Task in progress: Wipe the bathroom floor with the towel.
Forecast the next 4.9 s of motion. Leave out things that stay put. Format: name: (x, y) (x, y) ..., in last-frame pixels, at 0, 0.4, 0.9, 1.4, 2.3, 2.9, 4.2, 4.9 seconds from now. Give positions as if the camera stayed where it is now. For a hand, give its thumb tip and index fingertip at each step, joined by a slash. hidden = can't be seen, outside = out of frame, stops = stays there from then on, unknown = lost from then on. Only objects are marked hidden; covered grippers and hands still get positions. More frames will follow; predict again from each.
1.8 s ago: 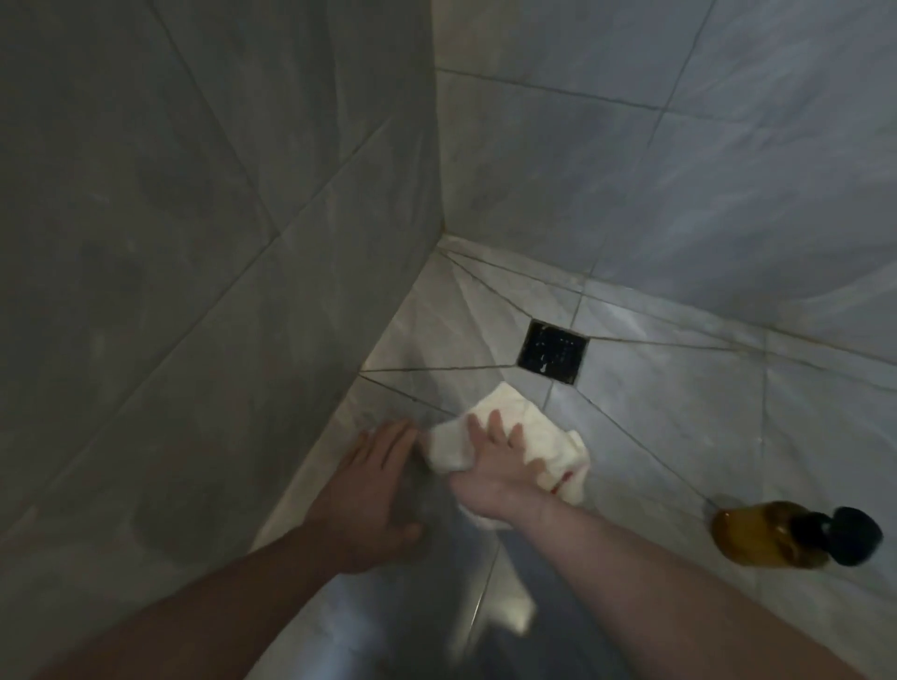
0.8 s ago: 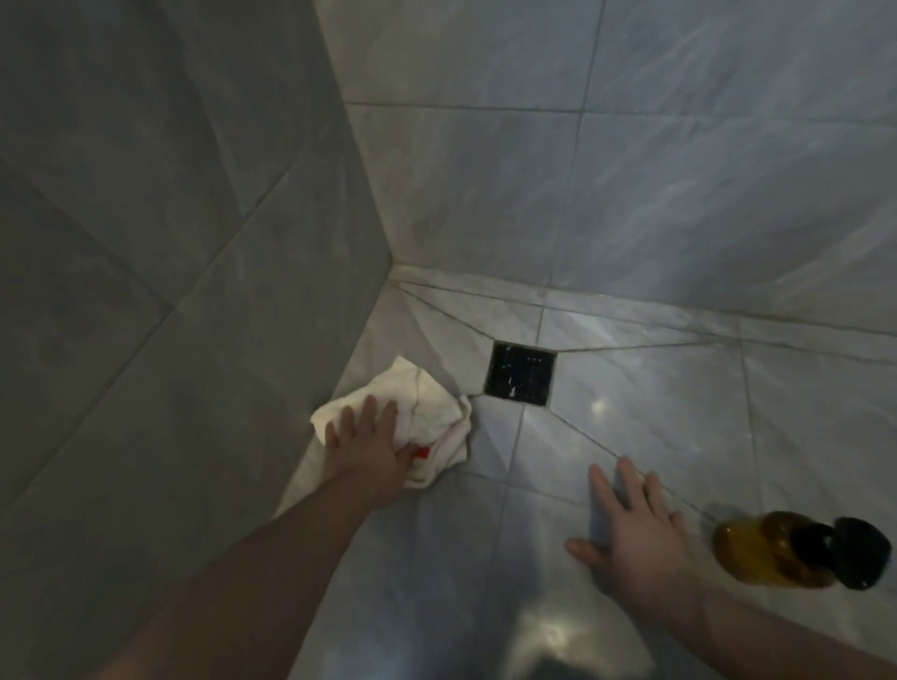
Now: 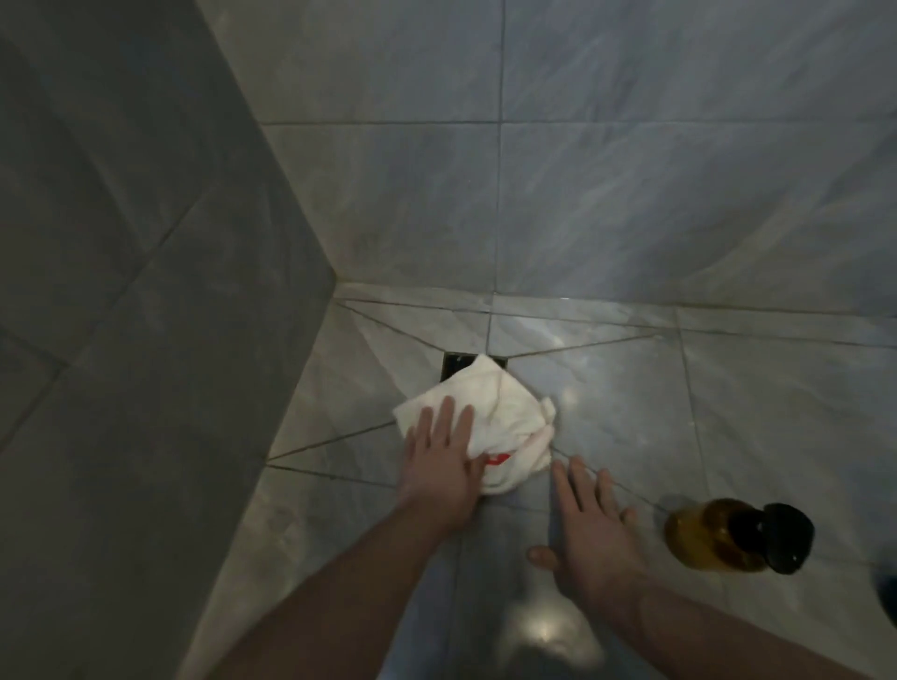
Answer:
white towel with red tag: (478, 423) (373, 470) (406, 493) (512, 536) (606, 427) (557, 418) (624, 350) (552, 413)
left hand: (486, 453)/(468, 408) (381, 495)/(351, 466) (426, 534)/(393, 485) (432, 551)/(435, 512) (383, 594)/(355, 497) (378, 558)/(355, 515) (378, 572)/(347, 480) (380, 575)/(346, 474)
right hand: (527, 544)/(560, 458) (529, 543)/(562, 455) (552, 552)/(575, 446) (513, 620)/(495, 506) (541, 446)/(590, 399) (519, 444)/(547, 385) (584, 353)/(636, 324) (530, 443)/(529, 386)

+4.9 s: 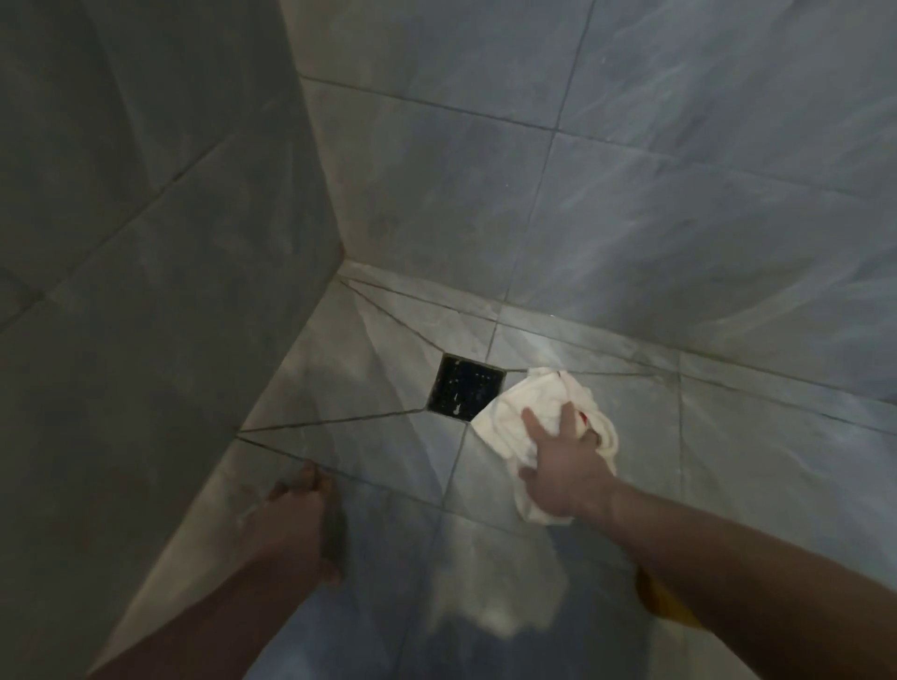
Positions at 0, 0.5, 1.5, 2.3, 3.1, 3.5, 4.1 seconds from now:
white towel with red tag: (547, 435) (525, 435) (370, 489) (367, 349) (577, 351) (361, 320) (549, 365)
left hand: (343, 573)/(324, 461) (336, 579)/(323, 472) (426, 551)/(408, 469) (414, 359)/(395, 327) (622, 350)/(591, 345) (390, 306)/(355, 297) (587, 368)/(559, 370)
right hand: (519, 461)/(528, 403) (504, 479)/(506, 414) (500, 476)/(495, 428) (514, 495)/(563, 424) (520, 488)/(562, 424) (512, 498)/(562, 422) (509, 491)/(555, 424)

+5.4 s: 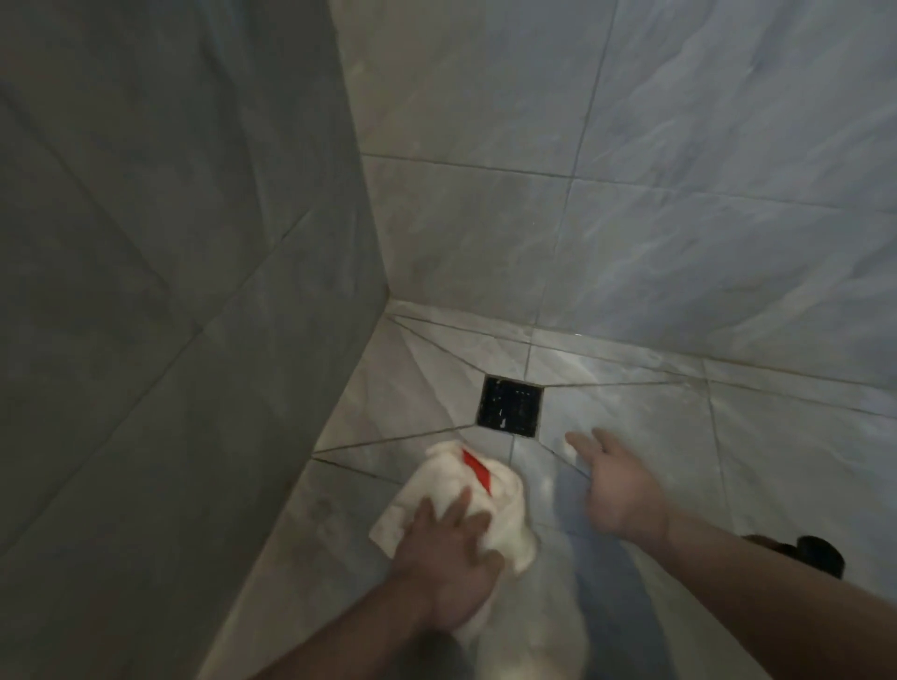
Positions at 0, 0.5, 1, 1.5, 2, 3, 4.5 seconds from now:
white towel with red tag: (457, 522) (497, 565) (521, 498) (540, 494) (577, 547) (565, 477) (650, 387)
left hand: (500, 544)/(488, 505) (401, 536)/(396, 496) (404, 588)/(390, 509) (387, 593)/(385, 510) (394, 596)/(390, 509) (401, 601)/(393, 526) (405, 597)/(395, 485)
right hand: (583, 487)/(571, 430) (447, 643)/(452, 546) (477, 547)/(488, 473) (501, 543)/(516, 460) (564, 603)/(555, 520) (541, 510)/(547, 448) (604, 383)/(638, 359)

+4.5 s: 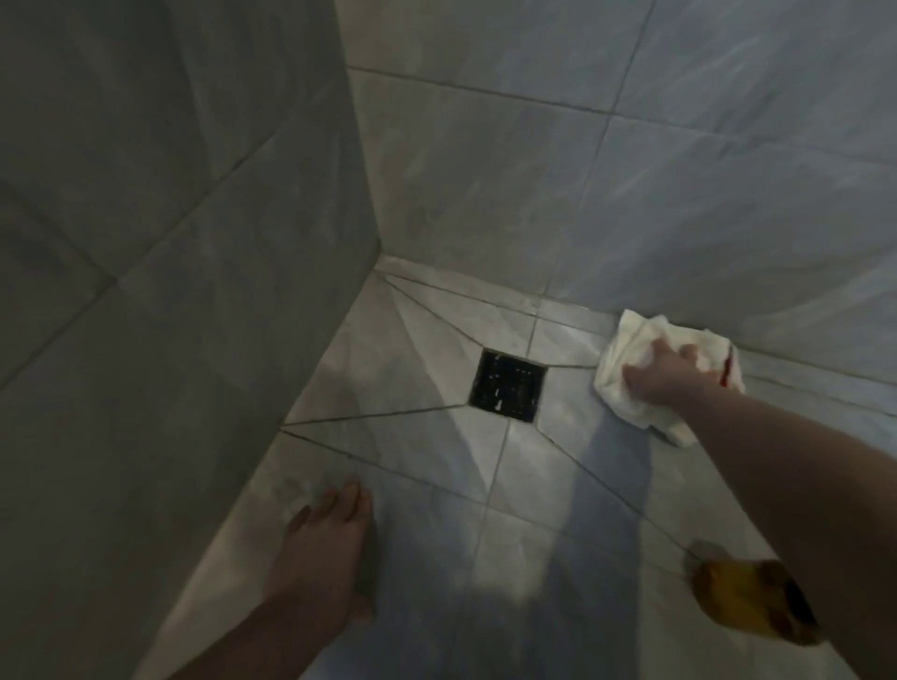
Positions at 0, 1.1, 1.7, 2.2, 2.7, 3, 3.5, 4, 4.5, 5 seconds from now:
white towel with red tag: (669, 376) (508, 517) (587, 498) (672, 420) (498, 537) (485, 520) (368, 504) (371, 429) (396, 341) (588, 362)
left hand: (374, 598)/(370, 472) (367, 599)/(364, 472) (375, 601)/(367, 467) (367, 597)/(366, 471) (366, 601)/(361, 469) (381, 612)/(362, 475) (386, 550)/(374, 481) (403, 455)/(373, 403) (424, 356)/(406, 324) (625, 365)/(619, 347)
right hand: (616, 368)/(657, 342) (501, 590)/(487, 517) (531, 528)/(557, 459) (611, 415)/(666, 388) (453, 599)/(468, 499) (436, 572)/(451, 480) (394, 521)/(388, 457) (556, 564)/(597, 474) (562, 564)/(597, 478) (566, 569)/(593, 478)

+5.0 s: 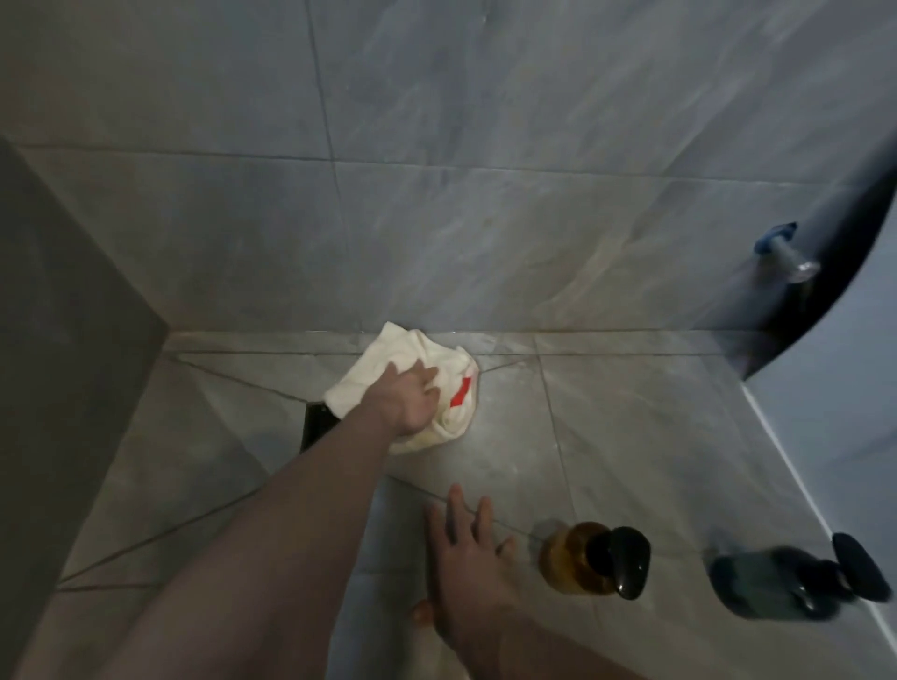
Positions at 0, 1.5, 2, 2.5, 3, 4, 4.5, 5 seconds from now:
white towel with red tag: (406, 388) (261, 526) (172, 666) (224, 505) (291, 608) (402, 489) (420, 594) (426, 499)
left hand: (437, 383)/(433, 365) (249, 540)/(254, 488) outside/(180, 644) (233, 518)/(227, 474) (300, 625)/(295, 569) (230, 663)/(191, 579) outside/(183, 590) outside/(187, 593)
right hand: (423, 607)/(434, 501) (414, 614)/(430, 500) (411, 611)/(427, 501) (412, 613)/(429, 500) (424, 616)/(432, 494) (366, 544)/(377, 467) outside/(386, 580) (387, 552)/(400, 482)

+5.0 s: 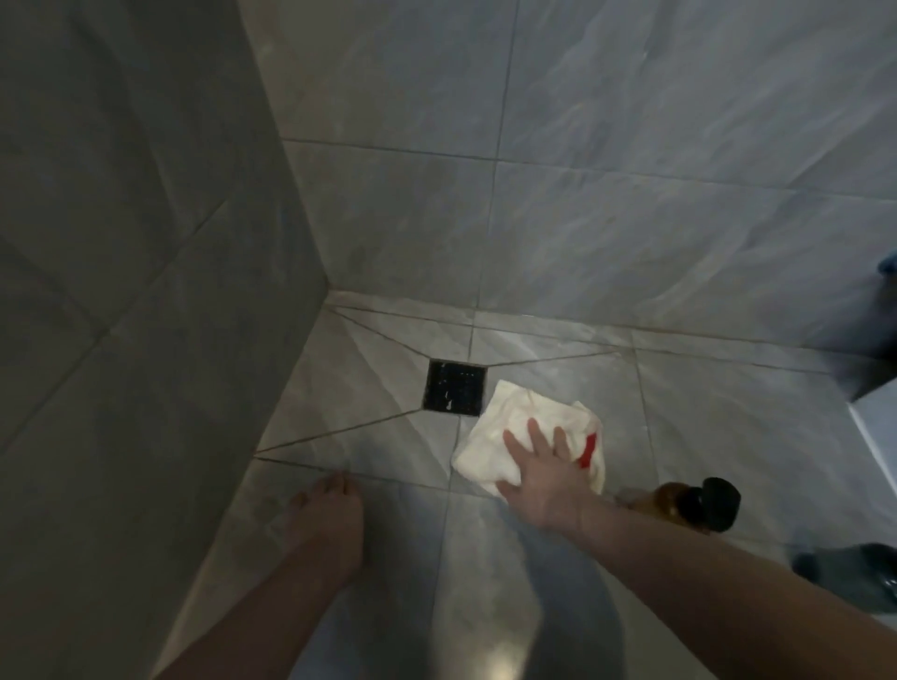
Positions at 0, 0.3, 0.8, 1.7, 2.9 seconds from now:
white towel with red tag: (531, 443) (516, 540) (579, 429) (588, 394) (561, 365)
left hand: (356, 544)/(347, 474) (354, 551)/(344, 484) (360, 552)/(344, 480) (365, 541)/(354, 473) (365, 542)/(344, 453)
right hand: (497, 477)/(509, 428) (474, 603)/(489, 516) (529, 430)/(570, 394) (540, 391)/(581, 367) (515, 368)/(551, 340)

